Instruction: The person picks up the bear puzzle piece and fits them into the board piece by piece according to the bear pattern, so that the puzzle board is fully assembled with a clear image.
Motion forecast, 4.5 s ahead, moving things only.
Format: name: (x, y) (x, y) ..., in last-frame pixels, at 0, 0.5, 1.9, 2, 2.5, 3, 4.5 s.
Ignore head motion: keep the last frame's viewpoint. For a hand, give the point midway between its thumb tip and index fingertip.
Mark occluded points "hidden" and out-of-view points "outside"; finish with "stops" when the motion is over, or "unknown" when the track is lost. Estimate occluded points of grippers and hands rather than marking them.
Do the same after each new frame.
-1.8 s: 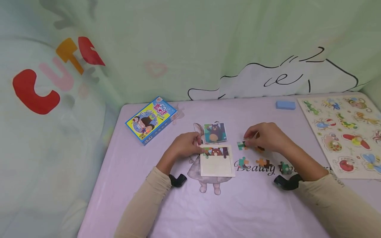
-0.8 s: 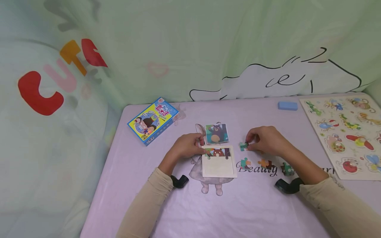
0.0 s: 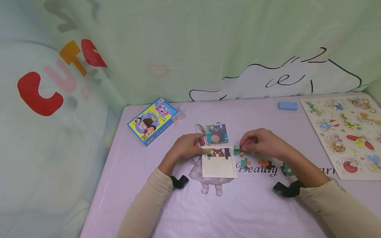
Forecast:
green and teal puzzle piece: (238, 151) (231, 157) (210, 161) stops
right hand: (250, 148) (243, 152) (221, 157) (221, 157) (224, 156) (225, 158) (225, 159)

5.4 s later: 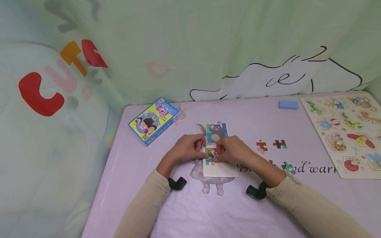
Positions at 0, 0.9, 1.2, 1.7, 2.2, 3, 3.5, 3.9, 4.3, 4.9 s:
brown and orange puzzle piece: (261, 147) (261, 147) (261, 147) (260, 146) (260, 146) (246, 150) (231, 158) (221, 161) (218, 161) (217, 162)
left hand: (215, 151) (220, 159) stops
right hand: (226, 158) (258, 140) (271, 143) (270, 144) (270, 145) (256, 146) (241, 153) (231, 156) stops

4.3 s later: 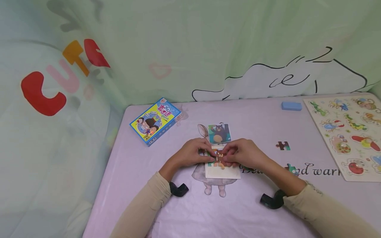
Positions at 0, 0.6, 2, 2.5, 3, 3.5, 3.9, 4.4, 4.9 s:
right hand: (231, 158) (232, 158) (235, 159) (235, 158) (235, 158) (246, 154) (269, 146) (289, 142) (295, 143)

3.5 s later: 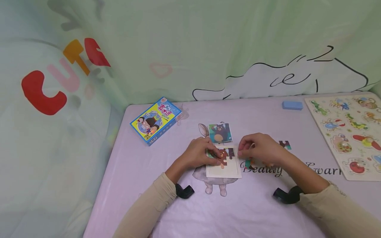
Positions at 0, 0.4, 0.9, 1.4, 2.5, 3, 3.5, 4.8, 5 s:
dark brown and teal puzzle piece: (286, 145) (286, 145) (286, 145) (284, 144) (286, 146) (274, 152) (257, 156) (232, 161) (231, 161)
right hand: (247, 153) (270, 145) (290, 142) (295, 142) (298, 145) (287, 150) (270, 154) (244, 158) (243, 158)

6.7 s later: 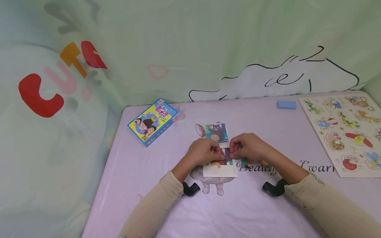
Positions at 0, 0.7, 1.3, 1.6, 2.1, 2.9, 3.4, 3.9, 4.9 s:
teal and orange puzzle piece: (245, 163) (245, 163) (245, 163) (245, 163) (245, 163) (245, 163) (245, 162) (245, 162) (231, 161)
left hand: (230, 157) (233, 157) (224, 156) (218, 159) stops
right hand: (240, 155) (240, 158) (240, 157) (240, 157) (240, 156) (250, 162) (254, 163) (254, 162) (238, 157)

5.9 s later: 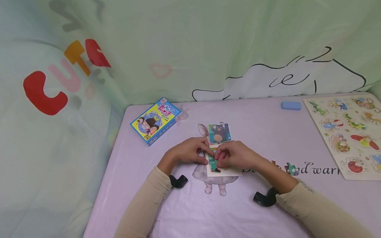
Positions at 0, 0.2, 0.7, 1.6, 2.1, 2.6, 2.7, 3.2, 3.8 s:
right hand: (226, 163) (225, 163) (223, 165) (228, 166) (228, 167) (227, 167) (227, 167) (227, 167) (247, 154)

